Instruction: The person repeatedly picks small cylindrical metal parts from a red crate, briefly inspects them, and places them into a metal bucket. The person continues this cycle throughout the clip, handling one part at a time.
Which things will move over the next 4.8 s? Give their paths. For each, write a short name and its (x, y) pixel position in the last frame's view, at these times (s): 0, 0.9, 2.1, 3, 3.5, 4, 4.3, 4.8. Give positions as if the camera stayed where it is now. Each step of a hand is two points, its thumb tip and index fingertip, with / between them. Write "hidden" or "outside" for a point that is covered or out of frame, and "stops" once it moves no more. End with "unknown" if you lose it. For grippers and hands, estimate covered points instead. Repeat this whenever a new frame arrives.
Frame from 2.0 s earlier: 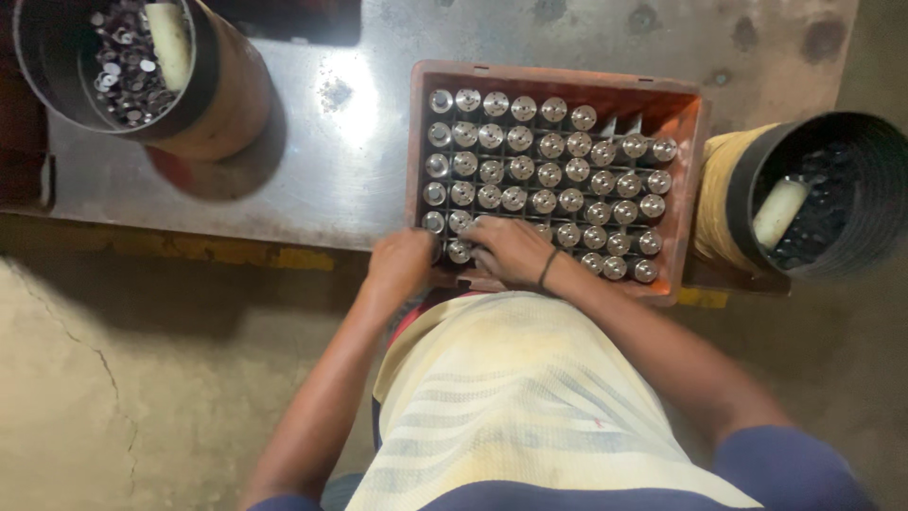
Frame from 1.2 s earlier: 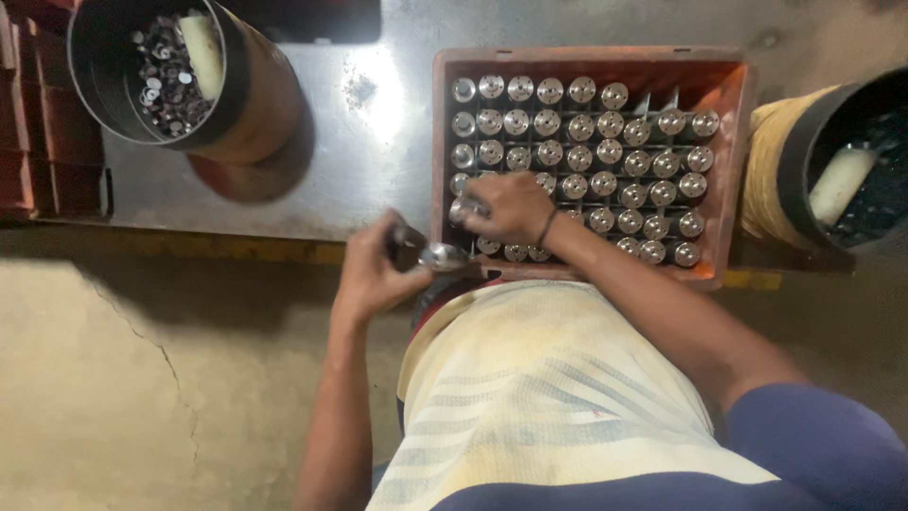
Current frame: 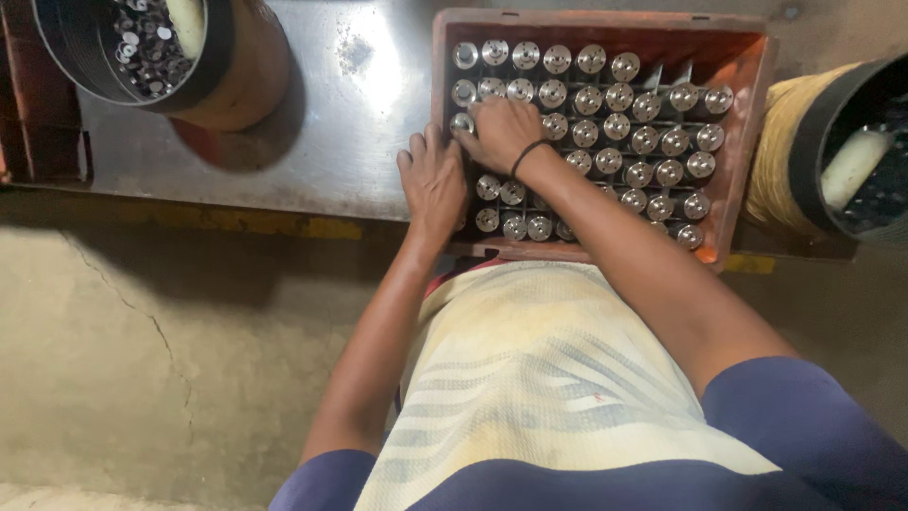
black-rimmed brown bucket of metal discs: (163, 51) (163, 51) (163, 51) (163, 51) (163, 51) (163, 51) (194, 40) (251, 92)
left hand: (454, 158)/(454, 148) (472, 180)/(458, 153) (462, 97)/(458, 96) (453, 123)/(451, 98) (444, 177)/(419, 155) (221, 92)/(134, 64) (230, 96)/(191, 79) (300, 109)/(261, 46)
right hand: (457, 128)/(475, 116) (472, 156)/(464, 137) (452, 54)/(474, 56) (499, 81)/(501, 56) (701, 174)/(709, 159) (677, 222)/(708, 197) (666, 220)/(691, 198) (666, 224)/(683, 208)

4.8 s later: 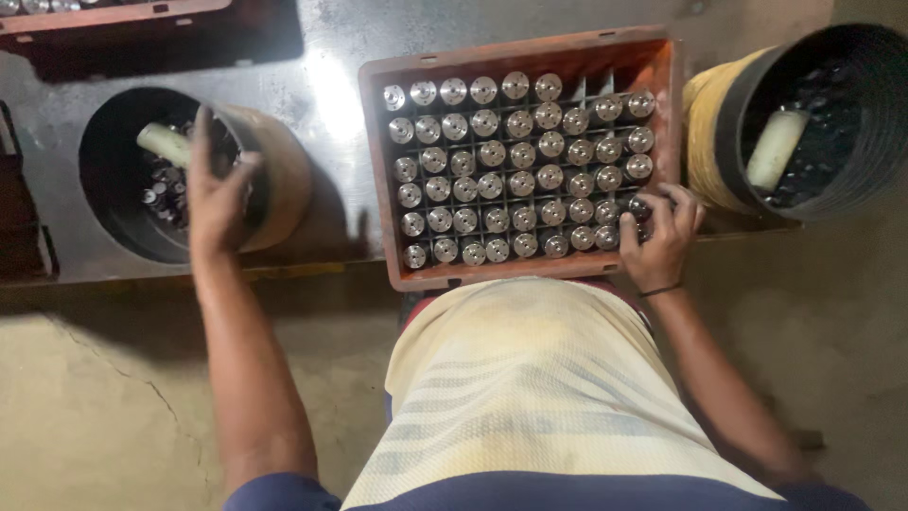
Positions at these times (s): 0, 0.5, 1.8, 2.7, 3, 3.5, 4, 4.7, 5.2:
black-rimmed brown bucket of metal discs: (191, 176) (239, 174) (254, 184) stops
left hand: (254, 166)/(205, 113) (296, 135)/(287, 101) (520, 202)/(519, 191) (510, 216)/(509, 203) (492, 213)/(489, 201) (488, 187)/(486, 174) (495, 172)/(487, 159) (504, 206)/(496, 195) (477, 200)/(476, 191)
right hand: (627, 216)/(641, 199) (629, 214)/(641, 199) (535, 206)/(526, 186) (567, 196)/(564, 182) (568, 199)/(571, 183) (532, 186)/(531, 178) (527, 172)/(545, 166) (531, 214)/(531, 201) (555, 256)/(537, 228)

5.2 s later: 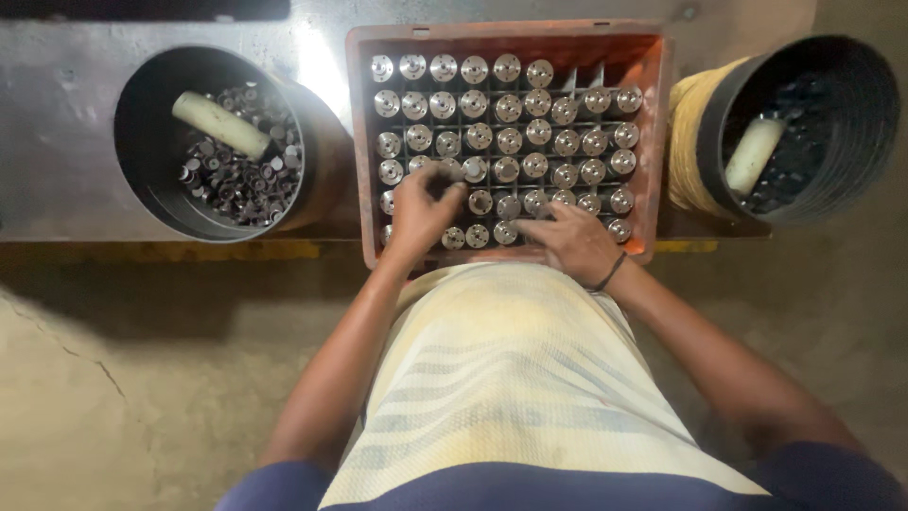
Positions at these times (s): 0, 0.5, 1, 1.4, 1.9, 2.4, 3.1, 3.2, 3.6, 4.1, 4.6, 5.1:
left hand: (460, 189)/(459, 180) (476, 242)/(467, 232) (482, 230)/(452, 214) (330, 142)/(312, 140) (300, 175)/(290, 157) (214, 156)/(216, 145) (218, 168)/(204, 158) (211, 163)/(193, 154) (392, 198)/(404, 184) (500, 227)/(507, 203) (215, 158)/(199, 138) (244, 191)/(224, 162)
right hand: (534, 252)/(518, 222) (558, 219)/(557, 202) (555, 218)/(553, 205) (555, 217)/(555, 204) (554, 216)/(555, 202) (557, 218)/(558, 205) (559, 219)/(560, 206) (558, 218)/(560, 206) (540, 218)/(528, 213) (544, 221)/(522, 220) (611, 219)/(624, 193) (578, 223)/(580, 212)

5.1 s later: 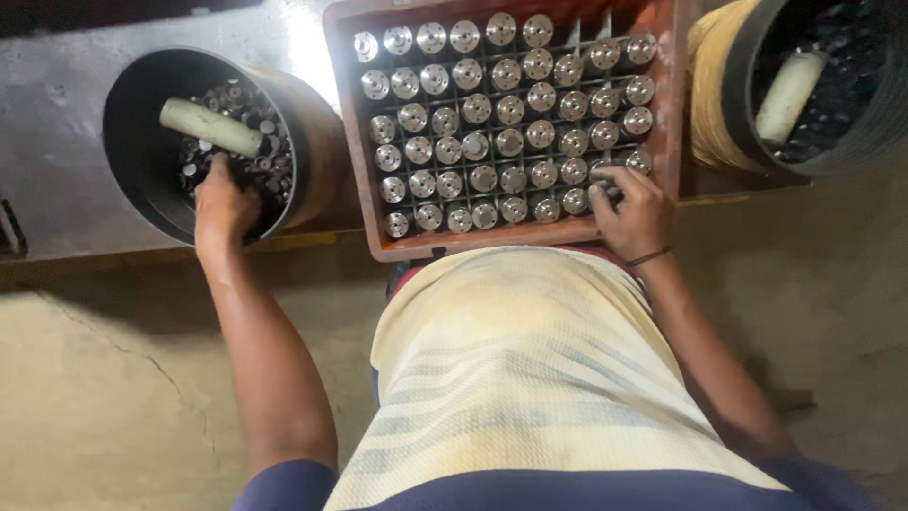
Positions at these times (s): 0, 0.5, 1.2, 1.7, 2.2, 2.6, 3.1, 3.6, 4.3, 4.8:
black-rimmed brown bucket of metal discs: (213, 149) (213, 149) (190, 81) (191, 107) stops
handful of small metal discs: hidden hidden hidden (515, 207) (505, 205) (506, 187) (478, 136) (469, 93) (504, 140) (473, 93)
left hand: (252, 186)/(228, 159) (233, 172)/(236, 176) (199, 94)/(210, 96) (517, 203)/(524, 187) (509, 207)/(500, 187) (514, 197)/(502, 188) (498, 136)/(489, 131) (481, 93)/(469, 90) (518, 143)/(519, 119) (491, 87)/(479, 88)
right hand: (595, 187)/(596, 175) (596, 190)/(597, 178) (600, 185)/(602, 178) (519, 181)/(502, 195) (516, 196)/(507, 192) (522, 187)/(515, 184) (539, 135)/(533, 127) (507, 91)/(521, 80) (520, 151)/(505, 142) (531, 79)/(529, 68)

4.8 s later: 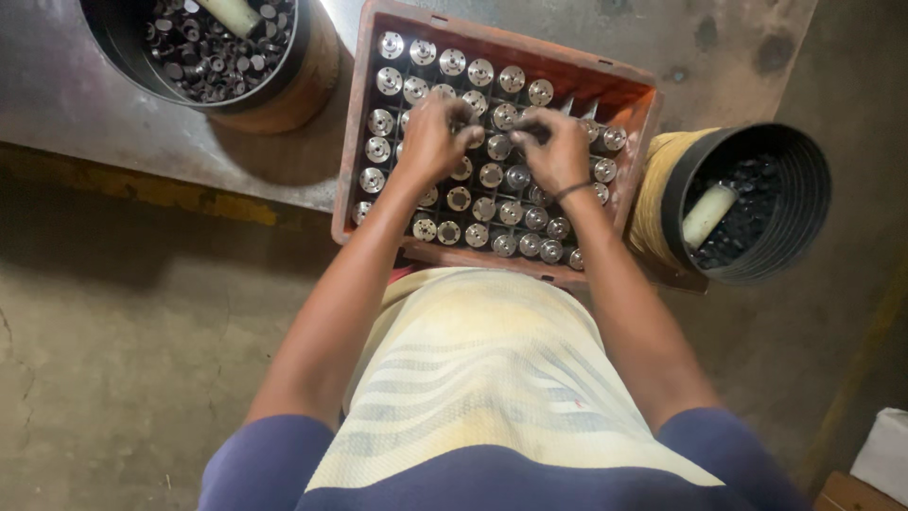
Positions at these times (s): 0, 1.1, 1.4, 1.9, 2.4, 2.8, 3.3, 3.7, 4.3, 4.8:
left hand: (480, 128)/(469, 125) (420, 94)/(413, 84) (236, 45)/(215, 24) (244, 49)/(229, 29) (370, 128)/(372, 132) (482, 214)/(484, 227) (459, 195)/(473, 211) (477, 215)/(484, 230) (473, 211)/(475, 218) (472, 206)/(475, 234)
right hand: (515, 135)/(516, 125) (538, 162)/(541, 159) (535, 229)/(540, 226) (536, 226)/(541, 223) (513, 228)/(516, 219) (493, 222)/(501, 216) (508, 173)/(526, 178) (497, 227)/(492, 204) (509, 221)/(513, 217) (506, 203)/(509, 210)

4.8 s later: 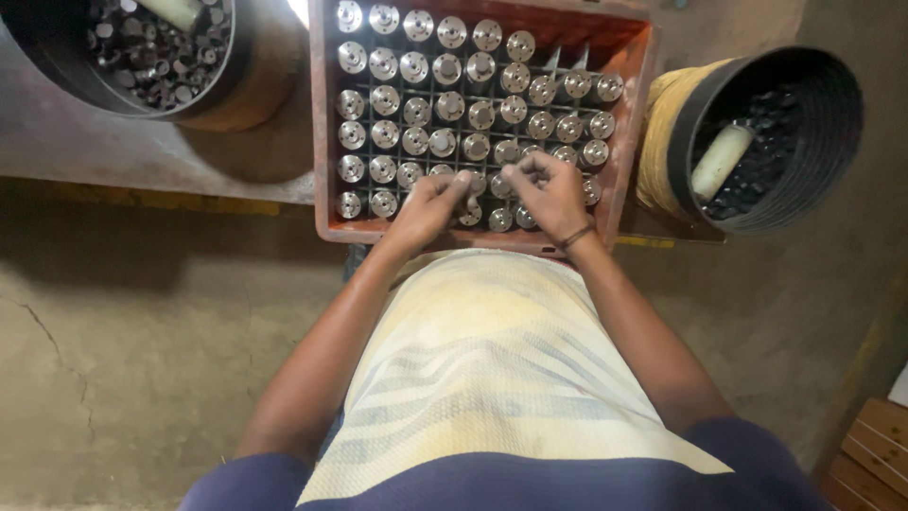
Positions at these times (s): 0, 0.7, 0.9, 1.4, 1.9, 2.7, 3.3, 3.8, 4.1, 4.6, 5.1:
left hand: (468, 177)/(475, 205) (446, 171)/(458, 170) (455, 177)/(461, 171) (471, 197)/(470, 185) (434, 178)/(442, 165) (388, 182)/(392, 169) (383, 171)/(379, 163) (397, 167)/(399, 160) (404, 201)/(399, 196) (305, 109)/(288, 92) (236, 53)/(218, 21)
right hand: (503, 168)/(508, 175) (502, 221)/(514, 208) (498, 232)/(506, 214) (482, 221)/(481, 210) (470, 212)/(487, 203) (439, 194)/(438, 186) (424, 166)/(437, 154) (488, 174)/(487, 167) (518, 202)/(519, 190) (535, 199)/(539, 186) (545, 190)/(546, 184)

